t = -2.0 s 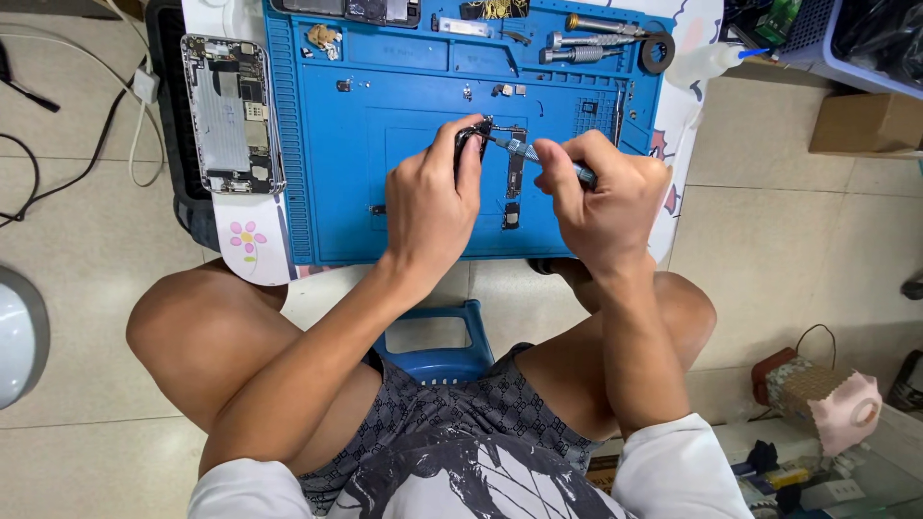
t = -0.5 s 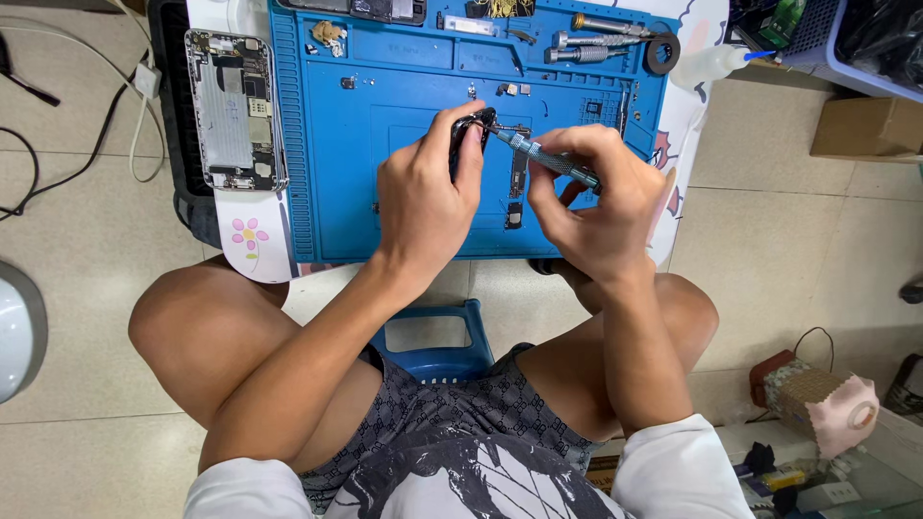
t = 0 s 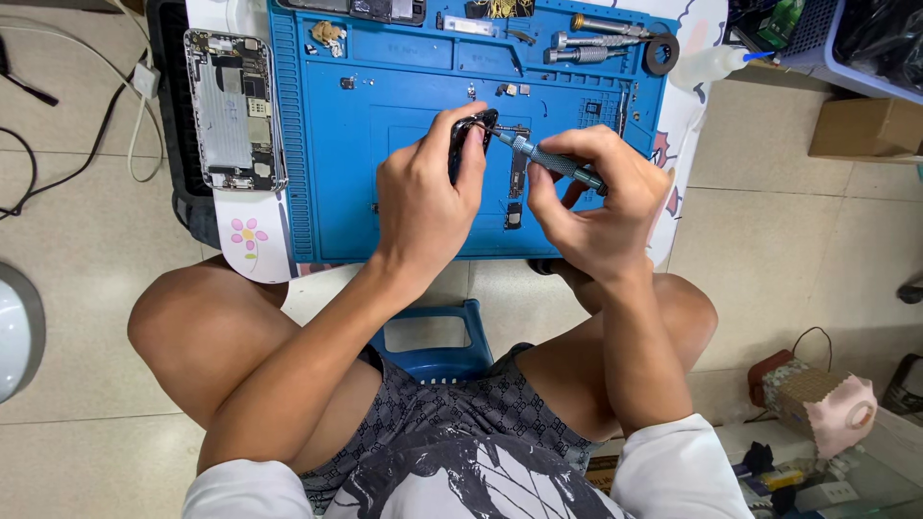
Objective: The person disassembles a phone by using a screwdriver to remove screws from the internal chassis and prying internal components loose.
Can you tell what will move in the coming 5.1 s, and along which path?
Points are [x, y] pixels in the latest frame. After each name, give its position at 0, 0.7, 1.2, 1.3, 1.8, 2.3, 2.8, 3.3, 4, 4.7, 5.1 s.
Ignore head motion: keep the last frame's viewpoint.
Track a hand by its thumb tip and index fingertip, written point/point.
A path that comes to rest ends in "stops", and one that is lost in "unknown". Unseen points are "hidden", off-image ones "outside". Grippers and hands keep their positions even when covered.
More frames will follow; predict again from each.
black phone back housing: [469, 144] [475, 176] [450, 169] [441, 151] [552, 147] [488, 209] [436, 105] [429, 103] stops
light blue precision screwdriver: [545, 156] [583, 136] [593, 137] [543, 165] [680, 136] [541, 161] [590, 119] [620, 120] [557, 162] [488, 166] [479, 170]
left hand: [473, 132]/[487, 111] [475, 130]/[493, 118] [425, 100]/[447, 77] [400, 91]/[422, 61] [457, 165]/[455, 134] [457, 209]/[466, 185] [416, 110]/[403, 85] [416, 111]/[393, 84] [392, 200]/[402, 187] [421, 169]/[427, 167] [418, 172]/[425, 168]
right hand: [536, 156]/[543, 148] [572, 139]/[589, 119] [573, 142]/[553, 155] [514, 170]/[503, 168] [634, 129]/[637, 134] [498, 163]/[499, 165] [568, 103]/[561, 84] [598, 107]/[579, 101] [564, 153]/[557, 151] [473, 162]/[473, 160] [465, 166]/[465, 166]

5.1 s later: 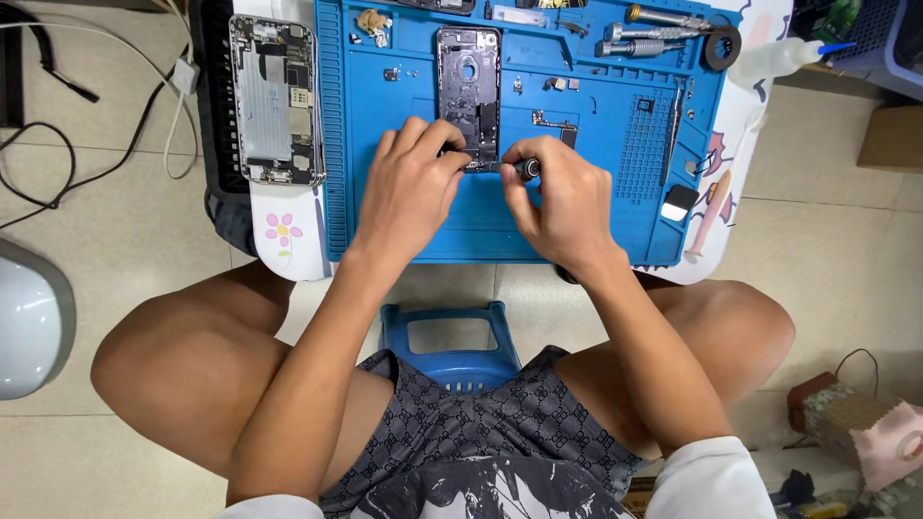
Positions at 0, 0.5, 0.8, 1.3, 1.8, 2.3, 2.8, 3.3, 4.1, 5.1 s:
light blue precision screwdriver: [524, 169] [507, 164] [512, 170] [509, 176] [520, 177] [520, 177] [513, 169] [512, 178] [507, 174] [485, 171]
right hand: [509, 165]/[509, 165] [497, 154]/[533, 166] [494, 168]/[537, 173] [511, 174]/[523, 174] [508, 175]/[509, 170] [512, 173]/[510, 167] [502, 152]/[534, 179] [507, 177]/[509, 171] [488, 178]/[514, 152] [490, 163]/[494, 161]

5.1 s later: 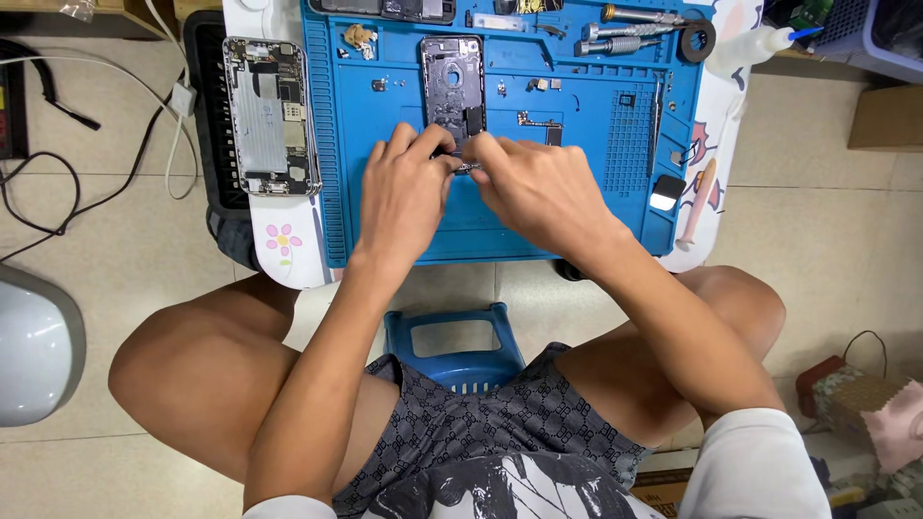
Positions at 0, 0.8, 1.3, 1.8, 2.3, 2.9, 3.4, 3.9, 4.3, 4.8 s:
left hand: [452, 168]/[455, 170] [450, 171]/[456, 172] [451, 167]/[455, 166] [442, 163]/[452, 168] [441, 164]/[442, 176] [439, 160]/[437, 172] [460, 187]/[451, 167] [482, 164]/[478, 165] [498, 169]/[489, 155] [488, 172]/[480, 154]
right hand: [479, 161]/[483, 159] [486, 152]/[529, 167] [484, 179]/[509, 170] [471, 157]/[522, 175] [472, 180]/[484, 146] [480, 161]/[488, 176] [480, 174]/[469, 162] [459, 142]/[481, 146] [476, 154]/[471, 141] [468, 161]/[463, 148]

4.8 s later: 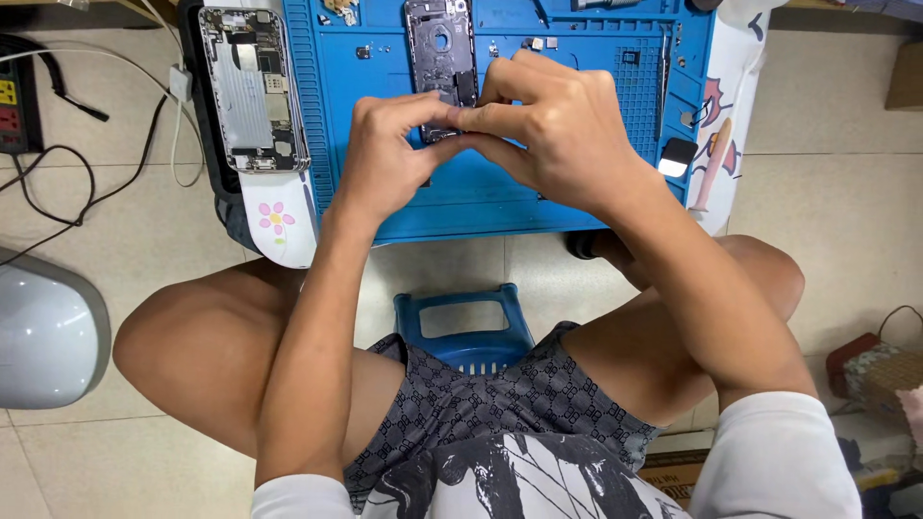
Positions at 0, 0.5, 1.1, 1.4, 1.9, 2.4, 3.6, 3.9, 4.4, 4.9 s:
black phone back housing: [443, 69] [444, 68] [441, 72] [444, 76] [439, 83] [449, 88] stops
left hand: [480, 138]/[471, 119] [477, 141]/[476, 122] [483, 136]/[480, 115] [480, 125]/[437, 135] [473, 138]/[471, 136] [482, 122]/[442, 133] [480, 135]/[481, 100] [488, 122]/[440, 132] [497, 123]/[444, 139] [488, 138]/[477, 126]
right hand: [457, 125]/[450, 111] [452, 126]/[451, 112] [453, 118]/[450, 108] [450, 124]/[448, 116] [440, 119]/[445, 115] [450, 116]/[465, 115] [457, 113]/[469, 113] [454, 113]/[468, 115] [455, 117]/[473, 121] [453, 121]/[479, 114]

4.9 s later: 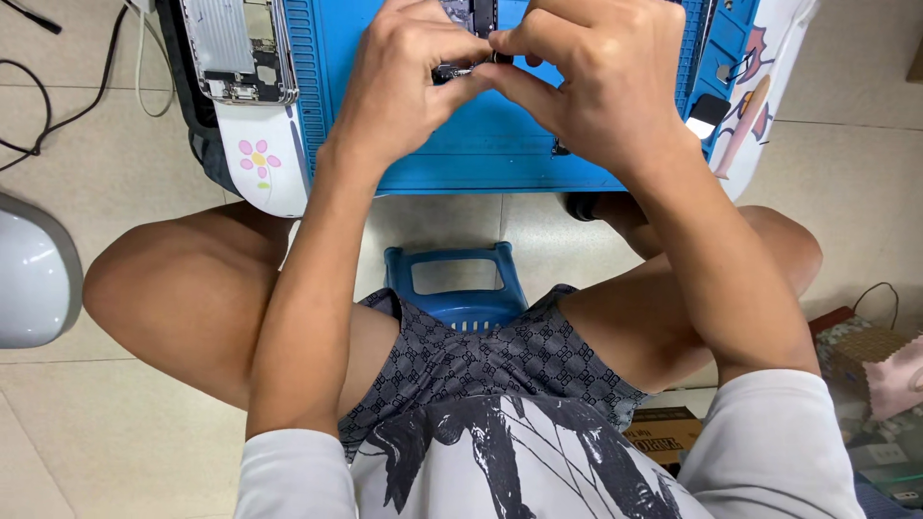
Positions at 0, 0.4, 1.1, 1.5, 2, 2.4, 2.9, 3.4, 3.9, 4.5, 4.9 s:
black phone back housing: [467, 17] [464, 24] [459, 38] stops
light blue precision screwdriver: hidden hidden [490, 69] [500, 69] [514, 64] [527, 59] [544, 52] [588, 167] [597, 174] [600, 169] [591, 170]
left hand: [513, 76]/[498, 61] [502, 109]/[481, 26] [459, 83]/[444, 78] [451, 67]/[440, 74] [451, 63]/[445, 75] [447, 72]/[444, 83] [461, 81]/[451, 78] [459, 80]/[453, 65] [450, 89]/[445, 78] [474, 146]/[466, 151] [479, 166]/[471, 164]
right hand: [472, 51]/[504, 45] [473, 50]/[519, 49] [487, 70]/[535, 67] [479, 89]/[555, 75] [547, 63]/[505, 81] [544, 55]/[510, 65] [517, 51]/[547, 44] [580, 167]/[579, 158] [594, 168]/[590, 168] [607, 159]/[596, 170] [593, 158]/[584, 171]

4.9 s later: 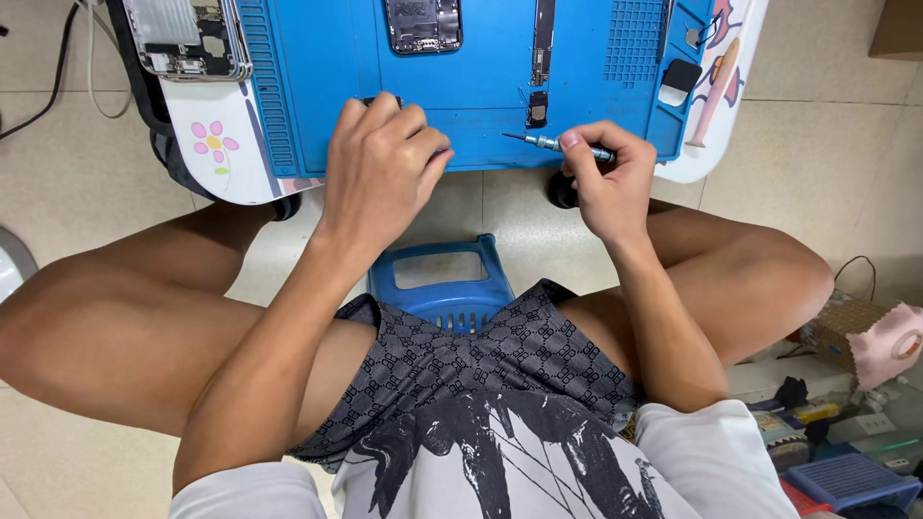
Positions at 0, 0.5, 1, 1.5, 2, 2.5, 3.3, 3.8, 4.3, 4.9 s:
light blue precision screwdriver: [565, 146] [566, 144] [552, 149] [551, 154] [551, 156] [572, 143] [586, 128] [579, 131] [580, 131] [582, 118]
left hand: [450, 148]/[441, 145] [458, 147]/[450, 142] [473, 151]/[472, 153] [474, 154]/[478, 157] [472, 154]/[486, 156] [475, 155]/[484, 156] [467, 141]/[476, 148] [467, 153]/[475, 155] [468, 151]/[477, 154] [472, 152]/[468, 147]
right hand: [567, 132]/[559, 148] [566, 128]/[559, 144] [551, 136]/[545, 144] [543, 142]/[545, 153] [538, 145]/[543, 152] [568, 128]/[568, 139] [586, 118]/[581, 125] [577, 119]/[571, 121] [574, 117]/[569, 119] [592, 110]/[580, 114]

